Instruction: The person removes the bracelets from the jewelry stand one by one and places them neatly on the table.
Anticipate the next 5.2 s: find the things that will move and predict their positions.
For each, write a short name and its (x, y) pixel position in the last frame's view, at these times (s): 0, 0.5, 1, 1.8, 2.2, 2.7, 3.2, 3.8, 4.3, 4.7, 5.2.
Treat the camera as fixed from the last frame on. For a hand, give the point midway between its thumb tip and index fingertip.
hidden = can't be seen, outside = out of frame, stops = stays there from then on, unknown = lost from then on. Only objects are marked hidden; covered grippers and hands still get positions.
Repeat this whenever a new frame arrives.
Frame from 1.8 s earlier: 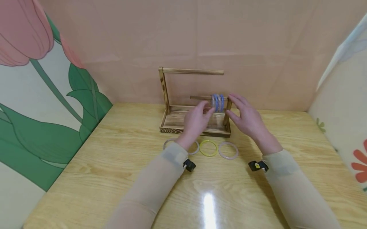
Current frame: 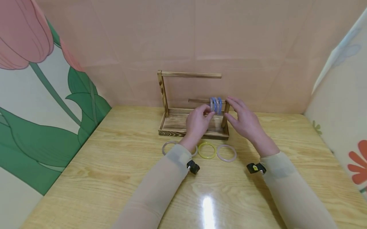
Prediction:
translucent mauve bracelet: (210, 104) (209, 105) (203, 104) (193, 102) (189, 101) (184, 101) (176, 102) (173, 106) (178, 110) (187, 116) (200, 126)
left hand: (220, 111) (216, 110) (211, 107) (200, 104) (195, 104) (189, 104) (180, 104) (175, 107) (177, 111) (187, 115) (201, 122)

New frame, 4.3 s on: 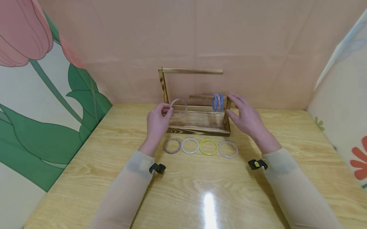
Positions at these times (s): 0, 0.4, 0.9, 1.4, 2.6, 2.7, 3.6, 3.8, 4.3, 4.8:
translucent mauve bracelet: (179, 107) (188, 113) (201, 123) (216, 136) (228, 158) (228, 159) (230, 165) (230, 166) stops
left hand: (179, 108) (188, 112) (202, 119) (215, 131) (229, 151) (229, 152) (231, 158) stops

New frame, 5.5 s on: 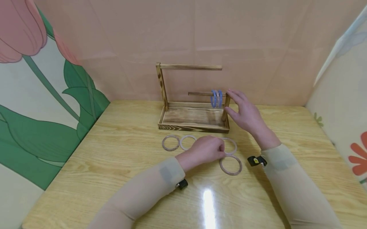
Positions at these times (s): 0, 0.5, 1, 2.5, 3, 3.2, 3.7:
left hand: (230, 155) (228, 138) (222, 120) (220, 103) (222, 103) stops

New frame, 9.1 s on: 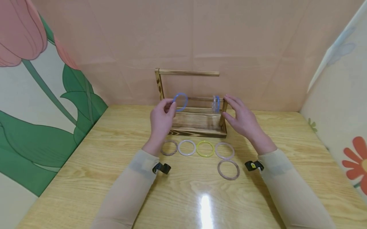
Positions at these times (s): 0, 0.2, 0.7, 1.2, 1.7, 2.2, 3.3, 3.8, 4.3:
blue bracelet: (180, 102) (186, 105) (200, 118) (205, 130) (206, 139) (208, 150) (208, 162) (207, 164) (207, 165)
left hand: (183, 103) (187, 104) (201, 115) (207, 128) (209, 136) (212, 144) (212, 156) (210, 158) (209, 158)

